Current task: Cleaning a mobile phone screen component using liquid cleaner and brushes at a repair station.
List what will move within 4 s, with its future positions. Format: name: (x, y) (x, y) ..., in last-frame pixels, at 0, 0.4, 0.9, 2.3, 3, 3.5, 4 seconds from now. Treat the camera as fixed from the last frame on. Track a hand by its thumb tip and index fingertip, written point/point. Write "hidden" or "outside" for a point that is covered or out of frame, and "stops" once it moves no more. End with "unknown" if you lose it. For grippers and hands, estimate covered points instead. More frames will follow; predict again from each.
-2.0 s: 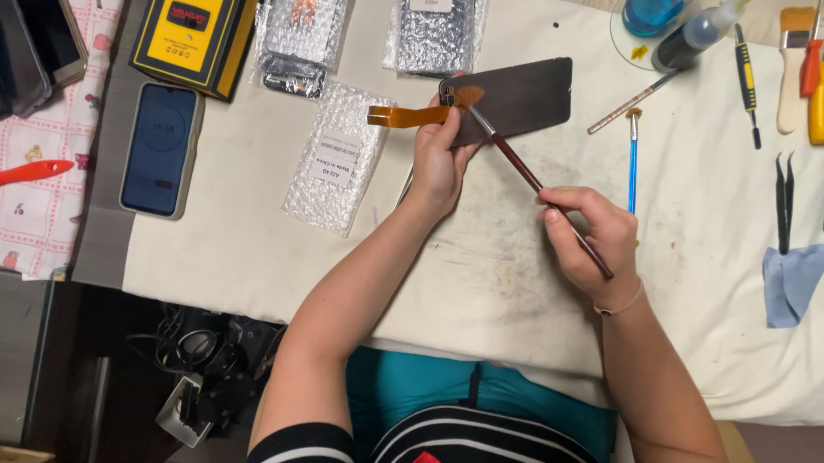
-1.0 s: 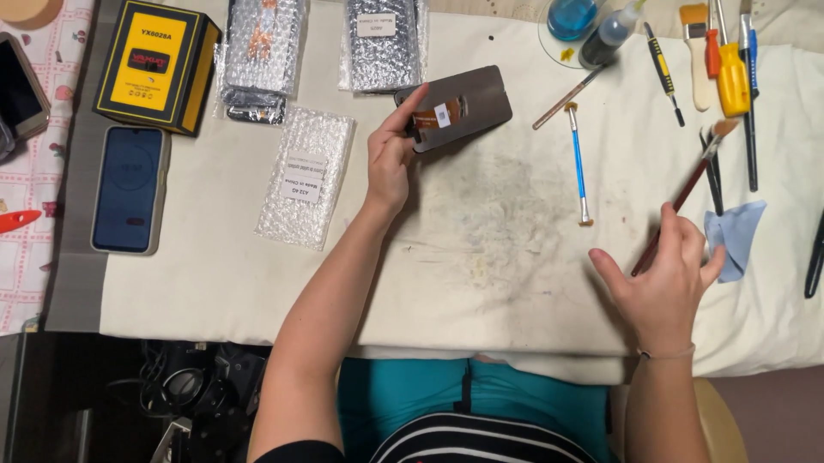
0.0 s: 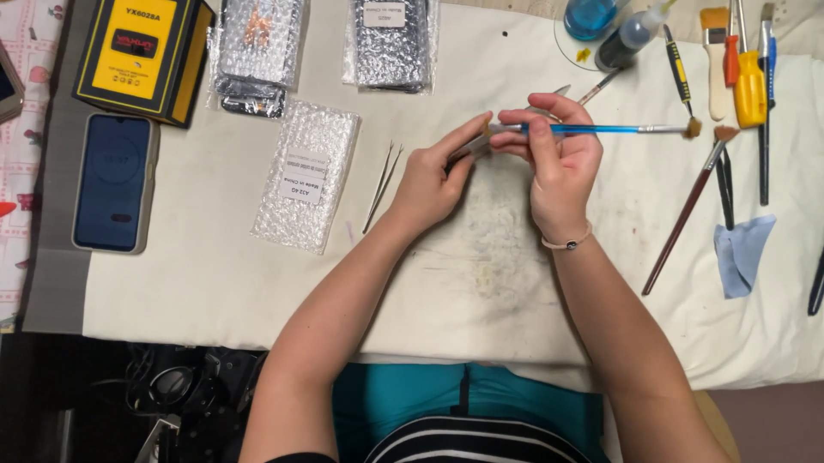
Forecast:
phone screen panel: (502, 129) (520, 122) (513, 113) (513, 119) stops
blue double-ended brush: (595, 129) (585, 120) (566, 143) (543, 205) (550, 200) stops
left hand: (469, 156)/(487, 112) (475, 155)/(486, 114) (470, 155)/(488, 128) (468, 159)/(490, 124) (470, 158)/(491, 126) (468, 156)/(488, 118) (470, 156)/(493, 129)
right hand: (538, 118)/(538, 100) (480, 134)/(479, 126) (475, 144)/(477, 140) (473, 154)/(472, 150) (484, 153)/(481, 148) stops

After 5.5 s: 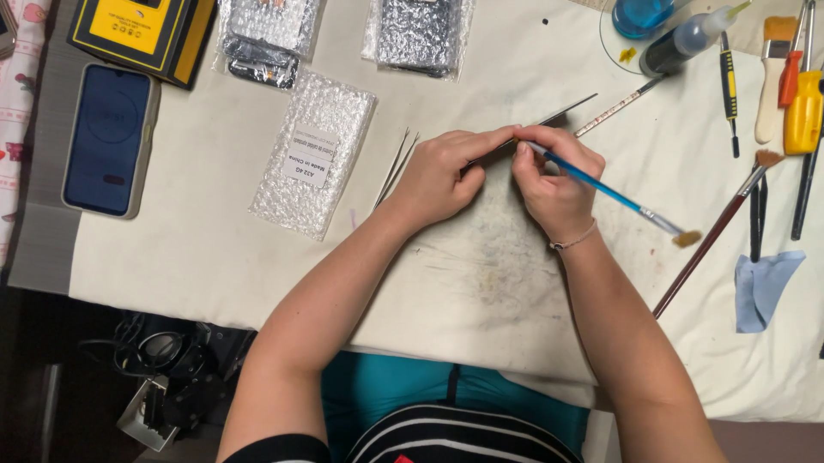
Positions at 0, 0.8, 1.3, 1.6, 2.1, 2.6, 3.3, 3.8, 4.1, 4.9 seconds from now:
blue double-ended brush: (605, 190) (620, 179) (641, 170) (650, 169) (682, 141) (687, 140) (657, 162) (635, 169) (630, 169) (597, 184)
left hand: (470, 164)/(516, 130) (467, 167)/(519, 128) (466, 172)/(520, 132) (466, 173)/(517, 134) (465, 174)/(517, 137) (464, 173)/(518, 136) (477, 162)/(524, 129) (488, 161)/(529, 123) stops
right hand: (525, 138)/(518, 134) (538, 130)/(534, 124) (563, 119)/(559, 113) (573, 111)/(570, 106) (603, 98)/(604, 95) (600, 97)/(602, 94) (575, 109)/(575, 105) (559, 117)/(555, 113) (558, 118)/(554, 111) (536, 133)/(533, 125)

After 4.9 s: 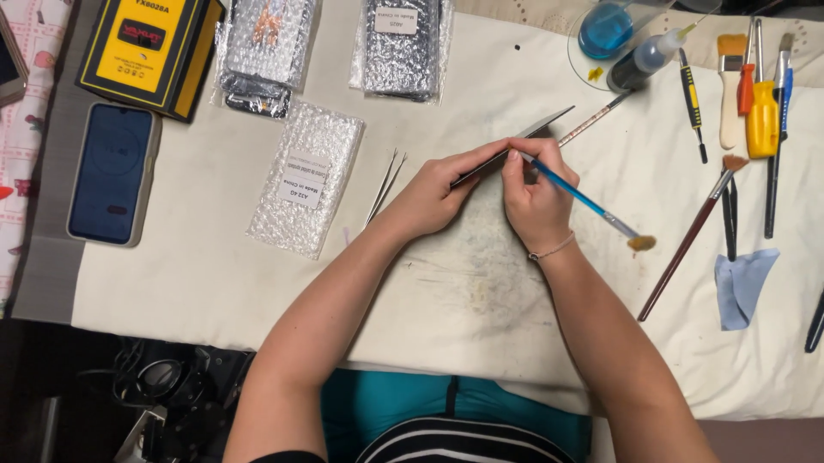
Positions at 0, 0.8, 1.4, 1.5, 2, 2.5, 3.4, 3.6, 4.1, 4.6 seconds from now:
blue double-ended brush: (575, 194) (538, 215) (521, 217) (516, 220) (510, 227) (520, 231) (556, 206) (571, 198) (582, 189) (590, 183)
right hand: (516, 149)/(513, 142) (481, 171)/(480, 165) (462, 183)/(458, 173) (464, 185)/(459, 175) (457, 189)/(456, 181) (470, 179)/(466, 170) (500, 151)/(492, 143) (512, 146)/(503, 140) (524, 140)/(516, 133) (538, 128)/(532, 122)

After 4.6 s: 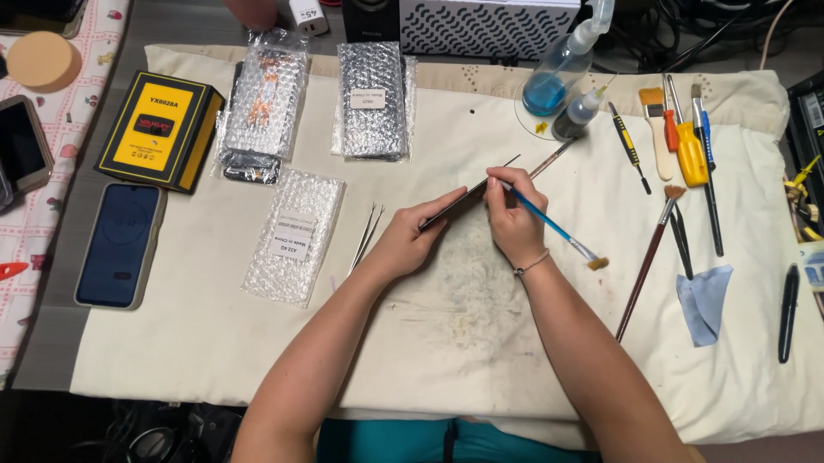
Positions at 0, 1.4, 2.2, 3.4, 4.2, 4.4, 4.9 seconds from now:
blue double-ended brush: (546, 220) (587, 192) (566, 213) (552, 221) (536, 233) (533, 236) (519, 247)
right hand: (494, 177)/(489, 172) (530, 161)/(527, 152) (514, 172)/(511, 164) (491, 182)/(486, 172) (476, 192)/(471, 186) (472, 196)/(467, 191) (458, 207)/(451, 201)

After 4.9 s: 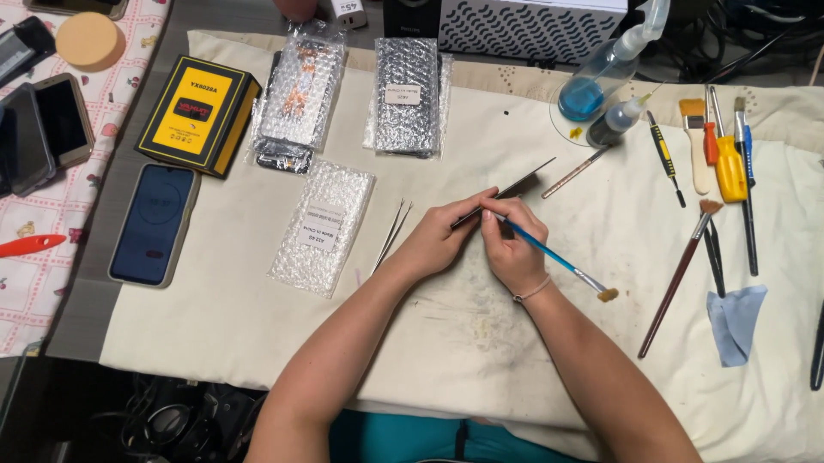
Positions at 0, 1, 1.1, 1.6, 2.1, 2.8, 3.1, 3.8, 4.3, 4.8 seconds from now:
blue double-ended brush: (548, 252) (527, 264) (517, 281) (516, 274) (516, 277) (527, 269) (529, 270) (532, 264) (539, 260) (547, 254)
right hand: (488, 208)/(482, 201) (464, 225)/(458, 215) (460, 230)/(454, 218) (455, 229)/(450, 218) (456, 229)/(449, 221) (468, 223)/(460, 215) (470, 221)/(462, 212) (474, 217)/(465, 209) (480, 212)/(472, 205) (494, 204)/(487, 196)

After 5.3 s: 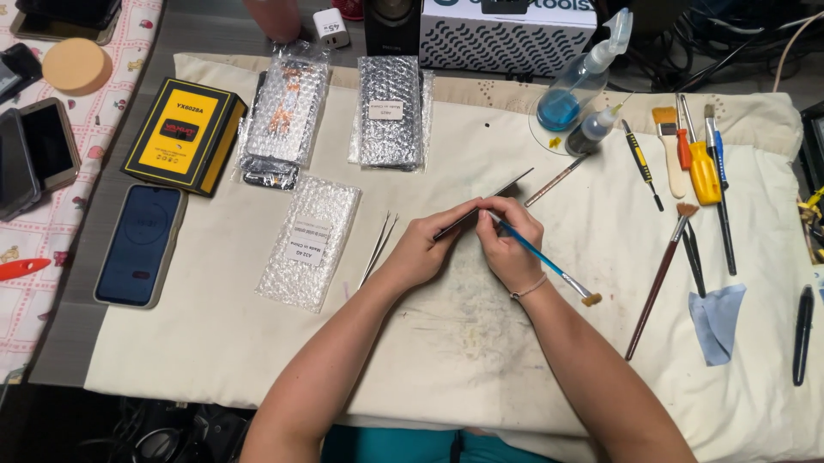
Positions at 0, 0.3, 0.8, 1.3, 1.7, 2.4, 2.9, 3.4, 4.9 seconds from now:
blue double-ended brush: (539, 255) (540, 254) (550, 247) (557, 240) (582, 217) (581, 218) (571, 227) (561, 233) (515, 270)
right hand: (485, 208)/(481, 205) (487, 210)/(480, 205) (506, 196)/(502, 189) (512, 191)/(508, 184) (539, 171)/(536, 164) (527, 177)/(525, 169) (522, 180)/(519, 173) (510, 189)/(506, 178) (467, 218)/(460, 206)

